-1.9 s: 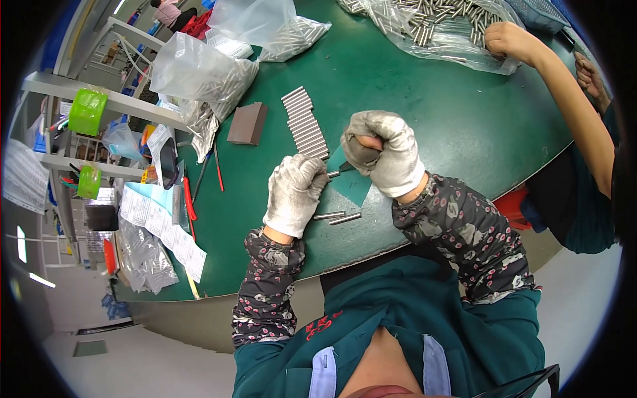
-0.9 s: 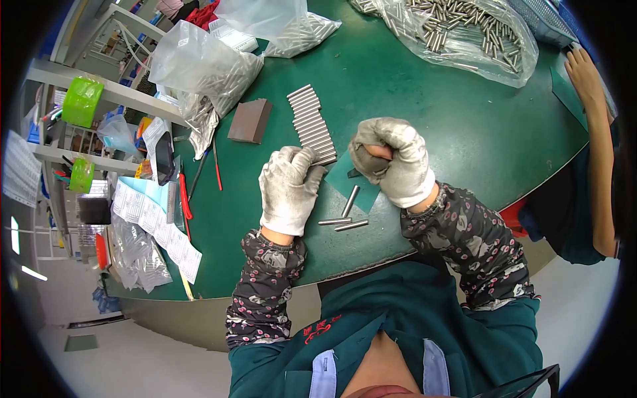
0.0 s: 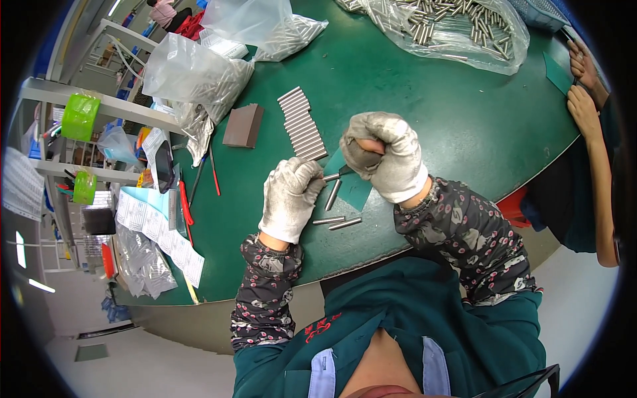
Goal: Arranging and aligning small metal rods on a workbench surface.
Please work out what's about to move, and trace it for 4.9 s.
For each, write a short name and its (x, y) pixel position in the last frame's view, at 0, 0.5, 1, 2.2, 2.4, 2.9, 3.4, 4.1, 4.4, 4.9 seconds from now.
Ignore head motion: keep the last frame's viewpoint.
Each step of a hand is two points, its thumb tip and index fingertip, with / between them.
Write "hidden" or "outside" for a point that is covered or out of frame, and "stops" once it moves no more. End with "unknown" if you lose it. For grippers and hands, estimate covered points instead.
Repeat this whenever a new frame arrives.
small steel rod: (316, 156) (316, 156) (318, 166) (327, 174) (326, 175) (326, 170) stops
left hand: (317, 183)/(317, 174) (319, 185)/(316, 176) (312, 172)/(309, 162) (318, 180)/(317, 169) (320, 179)/(319, 170) (320, 174)/(320, 165) stops
right hand: (368, 119)/(378, 153) (361, 130)/(374, 163) (360, 127)/(371, 161) (371, 121)/(353, 149) (354, 124)/(369, 155) (318, 133)/(319, 158) (361, 105)/(370, 144) (363, 102)/(372, 143) (359, 105)/(370, 144) (370, 99)/(375, 141)

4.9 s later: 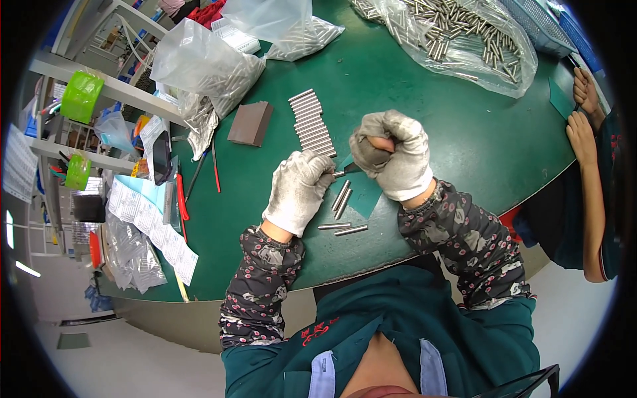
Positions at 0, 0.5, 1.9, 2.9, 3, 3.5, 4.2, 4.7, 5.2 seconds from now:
right hand: (389, 109)/(389, 150) (346, 133)/(348, 164) unknown

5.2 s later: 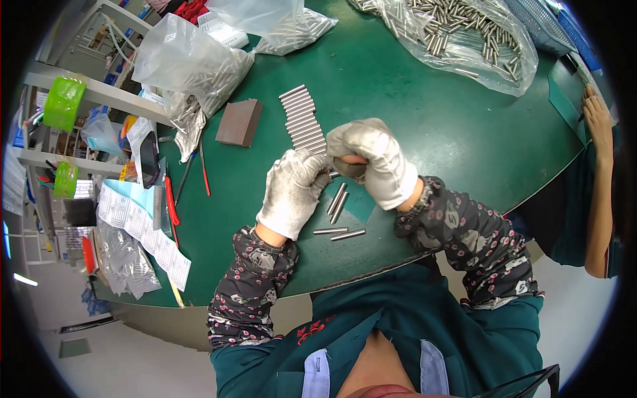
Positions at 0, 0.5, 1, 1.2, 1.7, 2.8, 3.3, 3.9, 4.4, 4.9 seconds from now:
small steel rod: (331, 175) (331, 177) (332, 195) stops
small steel rod: (319, 158) (319, 158) (324, 166) (329, 173) stops
left hand: (326, 179)/(328, 167) (323, 178)/(321, 169) (312, 169)/(312, 158) (318, 175)/(319, 165) stops
right hand: (343, 135)/(361, 164) (379, 102)/(383, 148) (375, 109)/(369, 151) (377, 111)/(372, 152) (377, 120)/(382, 157) (373, 109)/(376, 153) (372, 116)/(377, 157) (364, 118)/(373, 158) (338, 111)/(342, 147) (371, 115)/(372, 153)

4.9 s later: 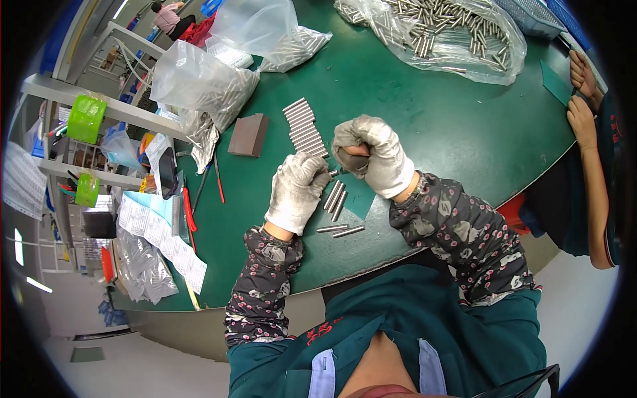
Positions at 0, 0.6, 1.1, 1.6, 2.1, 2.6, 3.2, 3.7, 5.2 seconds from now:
small steel rod: (331, 174) (330, 174) (332, 173) (331, 173) (331, 174) (331, 192) stops
small steel rod: (317, 156) (317, 156) (317, 156) (317, 156) (317, 156) (321, 163) (330, 175) (332, 176) hidden
left hand: (326, 178)/(324, 169) (326, 176)/(325, 169) (329, 177)/(328, 169) (330, 179)/(327, 168) (325, 180)/(323, 169) (318, 169)/(314, 160) (325, 179)/(324, 172) (326, 179)/(326, 171) unknown
right hand: (357, 117)/(365, 153) (354, 122)/(364, 156) (351, 122)/(366, 158) (347, 120)/(352, 157) (356, 116)/(363, 153) (354, 118)/(362, 156) (354, 127)/(366, 158) stops

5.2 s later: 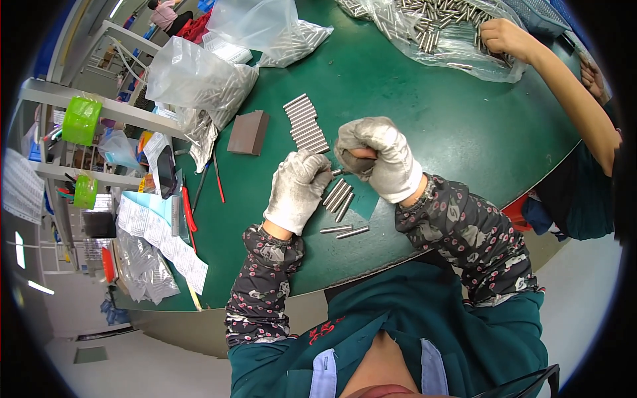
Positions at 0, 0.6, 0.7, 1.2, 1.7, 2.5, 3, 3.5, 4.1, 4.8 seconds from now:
small steel rod: hidden (334, 173) (334, 172) (333, 172) (334, 173) (334, 169) (332, 172) (335, 189) stops
small steel rod: (317, 150) (317, 150) (317, 150) (317, 150) (317, 150) (317, 150) (317, 150) (323, 156) (333, 174) (335, 174)
right hand: (356, 128)/(369, 158) (329, 126)/(331, 157) (344, 119)/(353, 156) (359, 119)/(372, 153) (358, 119)/(370, 153) (319, 123)/(333, 152) (364, 108)/(370, 148) (361, 115)/(369, 153) (363, 123)/(376, 156) (359, 123)/(373, 157)

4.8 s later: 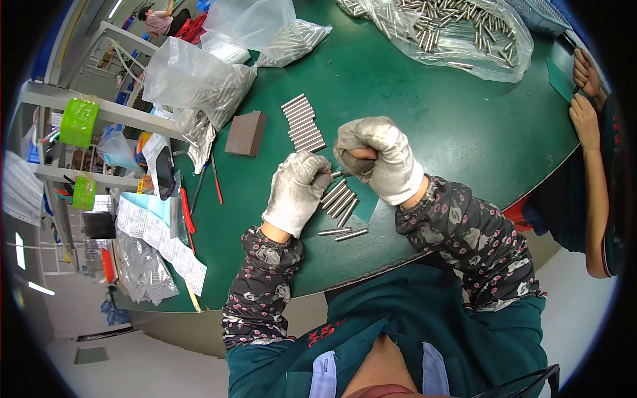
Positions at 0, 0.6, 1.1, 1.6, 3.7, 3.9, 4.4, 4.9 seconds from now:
small steel rod: (314, 148) (314, 148) (314, 148) (314, 148) (331, 170) stops
right hand: (357, 124)/(372, 159) (355, 114)/(366, 151) (360, 120)/(365, 156) (357, 123)/(362, 158) (363, 105)/(371, 149) (365, 110)/(373, 149) (364, 118)/(371, 156) (359, 125)/(362, 161)

